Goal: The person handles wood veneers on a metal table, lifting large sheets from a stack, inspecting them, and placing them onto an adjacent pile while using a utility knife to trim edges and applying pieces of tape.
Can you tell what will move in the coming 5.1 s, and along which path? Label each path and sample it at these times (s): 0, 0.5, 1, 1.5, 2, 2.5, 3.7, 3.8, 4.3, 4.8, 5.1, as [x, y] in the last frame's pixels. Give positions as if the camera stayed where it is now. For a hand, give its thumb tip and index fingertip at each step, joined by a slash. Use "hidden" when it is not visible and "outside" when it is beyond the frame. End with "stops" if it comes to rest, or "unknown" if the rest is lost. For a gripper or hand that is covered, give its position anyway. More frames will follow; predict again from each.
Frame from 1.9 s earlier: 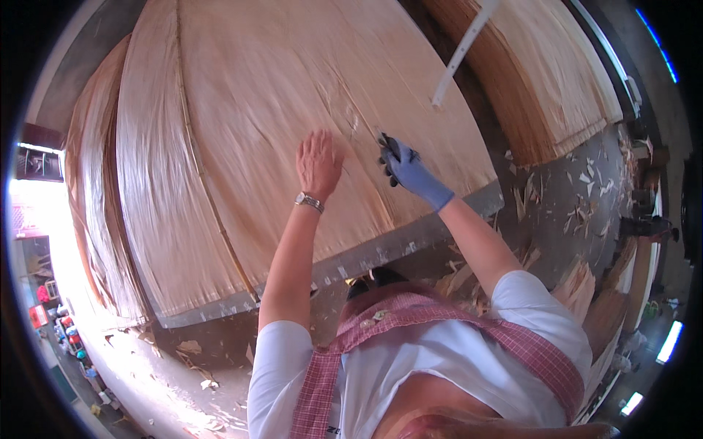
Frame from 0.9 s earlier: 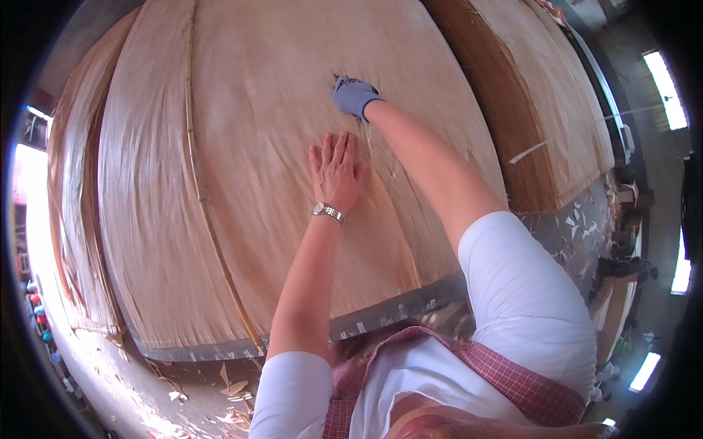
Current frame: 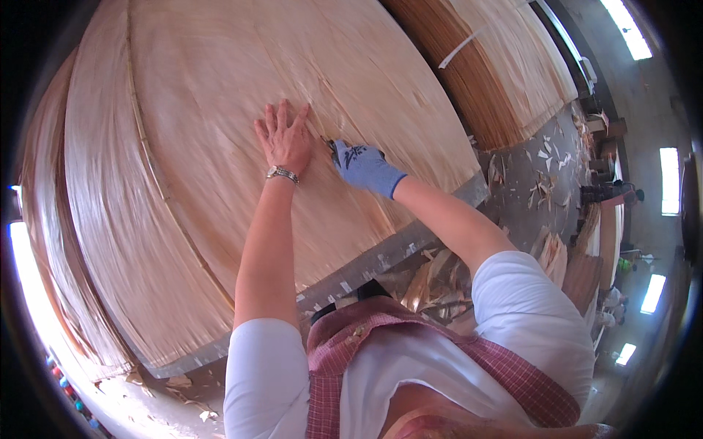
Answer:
utility knife: [333, 149] [417, 278] [400, 195] [519, 243] [507, 78] hidden [493, 325] [503, 309] [361, 306] [370, 294] [376, 286]
long white tape strip: [461, 46] [461, 46] [461, 46] [461, 46] outside [625, 103] [407, 363] [399, 359] [305, 349] [253, 336] [245, 381]
left hand: [301, 126]/[305, 105] [300, 124]/[304, 104] [297, 123]/[298, 102] [317, 153]/[303, 128] [502, 3]/[488, 9] [447, 215]/[443, 209] [321, 402]/[318, 402] [300, 397]/[299, 399] [284, 296]/[275, 299] [224, 369]/[223, 374] outside
right hand: [339, 157]/[345, 151] [421, 286]/[418, 266] [390, 203]/[399, 195] [517, 247]/[521, 242] [503, 81]/[501, 72] unknown

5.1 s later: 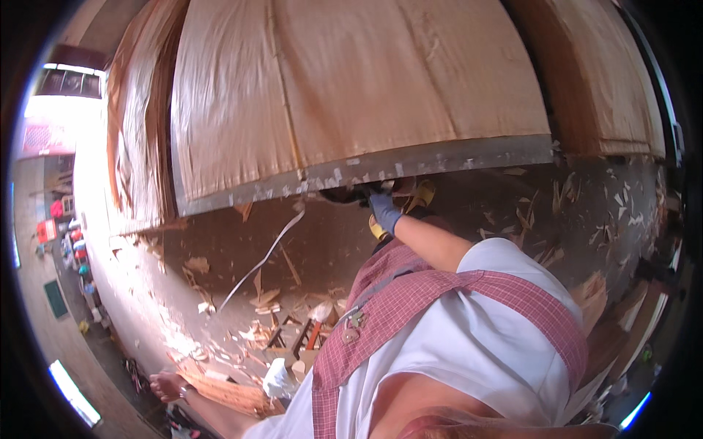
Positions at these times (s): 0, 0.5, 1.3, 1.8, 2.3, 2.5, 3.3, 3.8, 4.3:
utility knife: [424, 185] [438, 168] [458, 96] [436, 66] outside [394, 0] [374, 207] [227, 241] [112, 207]
long white tape strip: [264, 259] [404, 177] [480, 162] [457, 143] [437, 104] [439, 106] [455, 132] [263, 229] [119, 211]
left hand: [159, 373]/[152, 377] [392, 164]/[382, 162] [461, 154]/[450, 129] [430, 90]/[422, 68] [393, 13]/outside [398, 19]/[388, 4] [255, 160]/[235, 151] [186, 192]/[179, 181] [181, 275]/[182, 276]
right hand: [363, 193]/[369, 185] [432, 173]/[424, 164] [473, 102]/[472, 95] [432, 75]/[437, 82] [385, 2]/[394, 4] [392, 10]/[404, 13] [382, 208]/[373, 198] [228, 244]/[224, 242] [109, 214]/[111, 213]

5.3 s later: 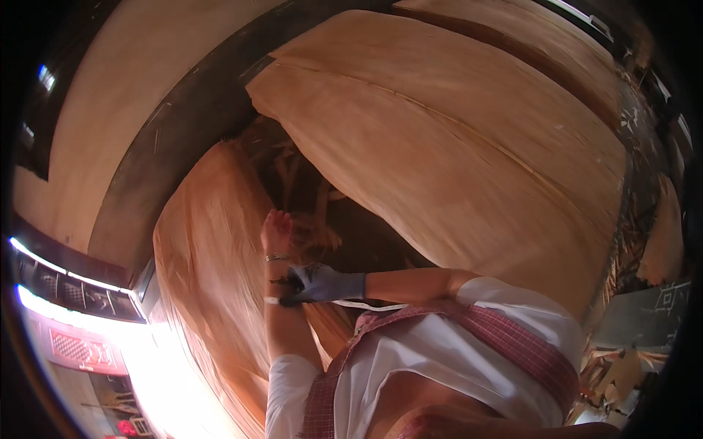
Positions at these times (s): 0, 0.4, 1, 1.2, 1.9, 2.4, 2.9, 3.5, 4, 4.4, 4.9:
utility knife: [288, 282] [349, 112] [398, 107] [388, 103] [262, 95] [246, 98] [262, 113] [288, 140] [322, 167] [353, 197] [417, 269]
long white tape strip: [349, 304] [186, 225] [210, 140] [215, 142] [227, 136] [226, 133] [240, 132] [257, 150] [278, 170] [295, 205] [316, 232]
bamboo stick: [472, 130] [472, 130] [403, 120] [376, 112] [376, 68] stops
wide veneer strip: hidden hidden hidden hidden [256, 120] [251, 110] [259, 120] [281, 149] [306, 168] [330, 188] [376, 245]
left hand: [272, 214]/[275, 211] [179, 150]/[182, 148] [225, 88]/[229, 91] [234, 101]/[236, 102] [245, 107]/[242, 105] [245, 103]/[245, 100] [249, 101]/[241, 99] [262, 112]/[253, 118] [283, 124]/[268, 128] [307, 142]/[288, 146] [316, 160]/[295, 167]
right hand: [289, 298]/[289, 279] [344, 115]/[344, 111] [399, 109]/[401, 106] [386, 103]/[387, 106] [261, 96]/[263, 95] [246, 99]/[249, 97] [265, 115]/[264, 109] [290, 142]/[293, 137] [327, 173]/[326, 164] [356, 205]/[359, 198] [420, 279]/[419, 264]

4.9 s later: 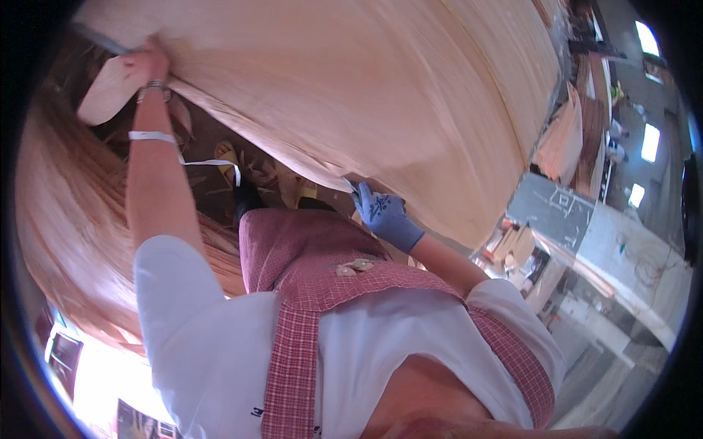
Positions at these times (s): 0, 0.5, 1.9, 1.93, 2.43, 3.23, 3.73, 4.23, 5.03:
utility knife: [355, 190] [419, 235] hidden hidden hidden hidden hidden hidden hidden
long white tape strip: [174, 148] [157, 152] [55, 137] [48, 126] hidden hidden hidden hidden hidden
wide veneer strip: [264, 137] [260, 156] hidden hidden hidden hidden hidden hidden hidden
left hand: [152, 35]/[120, 60] [137, 48]/[140, 52] unknown
right hand: [361, 202]/[360, 185] [422, 245]/[423, 238] unknown

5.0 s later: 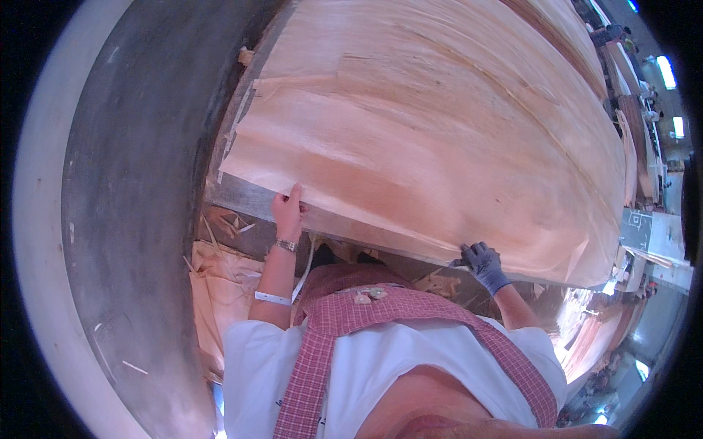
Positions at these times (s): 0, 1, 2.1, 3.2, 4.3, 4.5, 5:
utility knife: [461, 262] [452, 265] [447, 237] [336, 123] [397, 277] [436, 210] [543, 144]
long white tape strip: [283, 300] [287, 306] [291, 305] [285, 249] [296, 253] stops
wide veneer strip: [384, 181] [341, 201] [340, 204] [305, 182] stops
long veneer offcut: hidden hidden hidden hidden [459, 232] [459, 232] [516, 180]
left hand: [298, 184]/[298, 193] [275, 204]/[279, 217] [273, 203]/[275, 218] [328, 144]/[315, 121] [343, 160]/[348, 140] [344, 160]/[346, 137] unknown
right hand: [468, 264]/[465, 248] [462, 264]/[457, 251] [438, 253]/[444, 230] [341, 134]/[348, 124] [404, 270]/[402, 257] [428, 221]/[434, 208] [531, 148]/[535, 147]

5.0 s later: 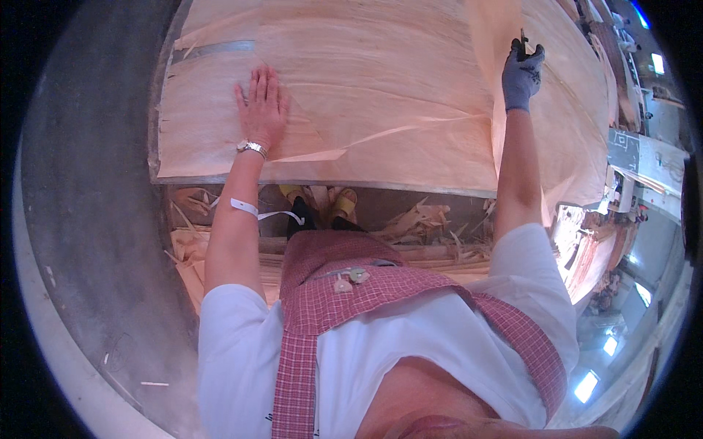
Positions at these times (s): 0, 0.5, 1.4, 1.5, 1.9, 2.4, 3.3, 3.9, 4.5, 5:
utility knife: [522, 44] [357, 170] [276, 190] [278, 193] [340, 194] [311, 58] [329, 96] [413, 97] [345, 140] [371, 175]
long white tape strip: [257, 214] [258, 215] [252, 207] [249, 208] [294, 203] [330, 135] [335, 153] [367, 171] [350, 189] [362, 191]
long veneer offcut: [500, 77] [489, 88] stops
right hand: [508, 48]/[513, 48] [363, 172]/[360, 159] [273, 206]/[267, 200] [267, 213]/[263, 214] [334, 198]/[329, 189] [302, 76]/[301, 79] [324, 113]/[328, 120] [390, 114]/[382, 109] [337, 156]/[353, 144] [364, 188]/[369, 180]

